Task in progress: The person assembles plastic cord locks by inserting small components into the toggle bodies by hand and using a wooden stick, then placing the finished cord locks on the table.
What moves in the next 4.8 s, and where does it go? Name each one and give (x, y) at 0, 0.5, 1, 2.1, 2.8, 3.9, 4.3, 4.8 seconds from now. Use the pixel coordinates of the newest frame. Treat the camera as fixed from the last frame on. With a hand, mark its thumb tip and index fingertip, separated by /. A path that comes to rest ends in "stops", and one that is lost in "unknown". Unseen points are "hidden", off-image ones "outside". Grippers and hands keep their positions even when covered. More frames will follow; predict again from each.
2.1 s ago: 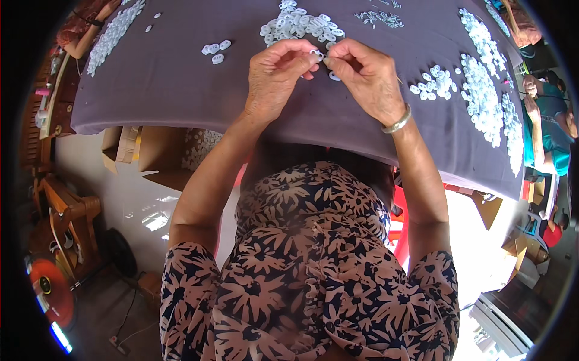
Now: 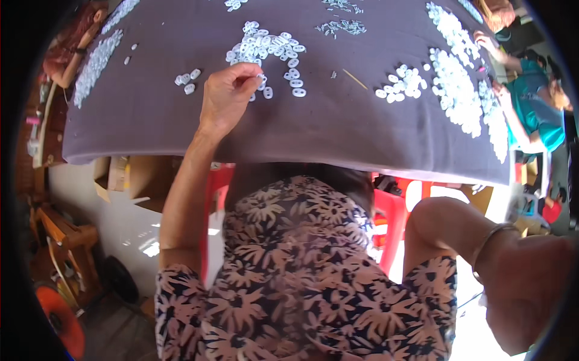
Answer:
white oval cord lock body: (294, 74) (294, 74) (294, 74) (294, 74) (294, 74) (312, 52) (318, 45) (300, 58)
left hand: (260, 81)/(264, 75) (253, 62)/(244, 22) (119, 159)/(111, 138) (228, 210)/(226, 119) (126, 220)/(128, 169) (88, 224)/(85, 208) (136, 95)/(140, 71) (299, 66)/(293, 48)

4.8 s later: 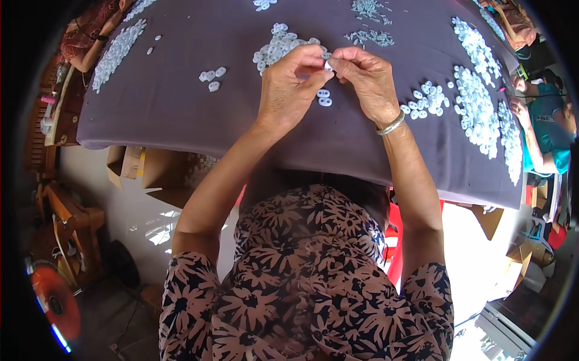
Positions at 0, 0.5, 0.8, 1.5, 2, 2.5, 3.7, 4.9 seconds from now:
white oval cord lock body: (328, 65) (326, 79) (328, 76) (326, 81) (326, 81) (308, 74) (310, 75) (323, 81)
left hand: (327, 73)/(322, 54) (321, 74)/(316, 57) (321, 71)/(323, 60) (325, 83)/(324, 65) (319, 81)/(317, 63) (306, 74)/(306, 52) (309, 77)/(309, 59) (321, 82)/(321, 61)
right hand: (334, 61)/(331, 59) (332, 67)/(325, 66) (336, 72)/(325, 69) (331, 77)/(333, 80) (337, 72)/(332, 76) (381, 73)/(379, 71) (355, 82)/(356, 79) (328, 71)/(323, 66)

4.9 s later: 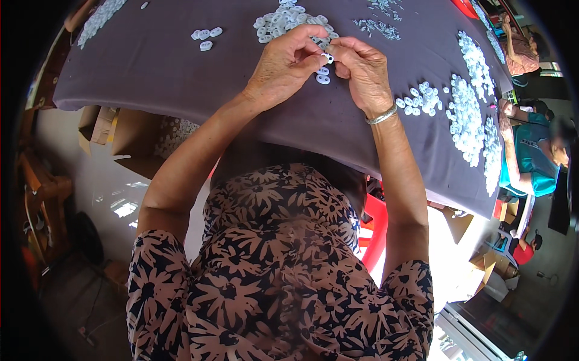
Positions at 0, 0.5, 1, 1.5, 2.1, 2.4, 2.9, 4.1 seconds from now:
white oval cord lock body: (328, 58) (324, 55) (323, 57) (308, 44) (308, 41) (313, 46) (321, 54) (325, 57)
left hand: (324, 59)/(328, 38) (321, 57)/(321, 41) (320, 58)/(321, 38) (306, 45)/(304, 25) (304, 43)/(305, 23) (308, 47)/(310, 27) (316, 55)/(317, 34) (322, 59)/(323, 40)
right hand: (333, 49)/(328, 44) (330, 47)/(325, 46) (329, 49)/(325, 50) (379, 42)/(380, 40) (356, 61)/(362, 56) (354, 59)/(358, 52) (355, 55)/(356, 49) (365, 56)/(366, 50)

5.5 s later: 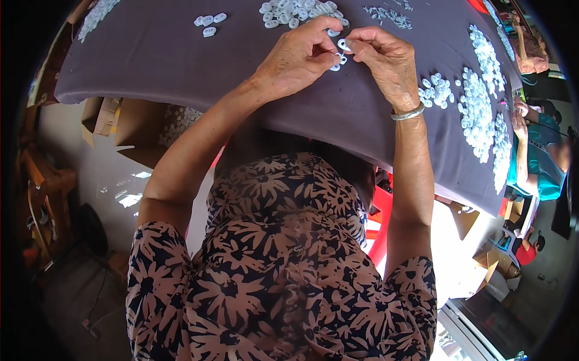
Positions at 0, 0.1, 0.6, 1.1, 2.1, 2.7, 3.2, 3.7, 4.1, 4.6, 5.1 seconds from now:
white oval cord lock body: (342, 59) (342, 58) (338, 55) (342, 50) (348, 50) (346, 52) (343, 53) (343, 45) (338, 50) stops
left hand: (336, 58)/(340, 33) (335, 56)/(341, 30) (335, 53)/(334, 31) (338, 52)/(344, 32) (343, 45)/(344, 44) (341, 41)/(341, 42) (334, 42)/(336, 43) (334, 38)/(336, 37) (340, 39)/(337, 37) (335, 47)/(333, 35) (335, 42)/(337, 34)
right hand: (352, 43)/(348, 37) (352, 44)/(348, 37) (344, 48)/(340, 44) (344, 60)/(343, 44) (345, 55)/(349, 38) (330, 60)/(348, 48) (327, 59)/(348, 53) (334, 53)/(347, 42) (340, 56)/(345, 46) (333, 62)/(345, 48) (324, 63)/(344, 48)

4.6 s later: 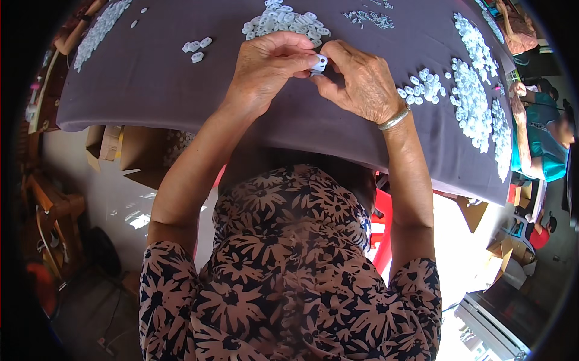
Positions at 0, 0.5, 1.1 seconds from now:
left hand: (317, 59)/(314, 46) (314, 54)/(316, 46) (306, 63)/(310, 53)
right hand: (317, 74)/(327, 58) (308, 76)/(325, 58) (302, 82)/(321, 65)

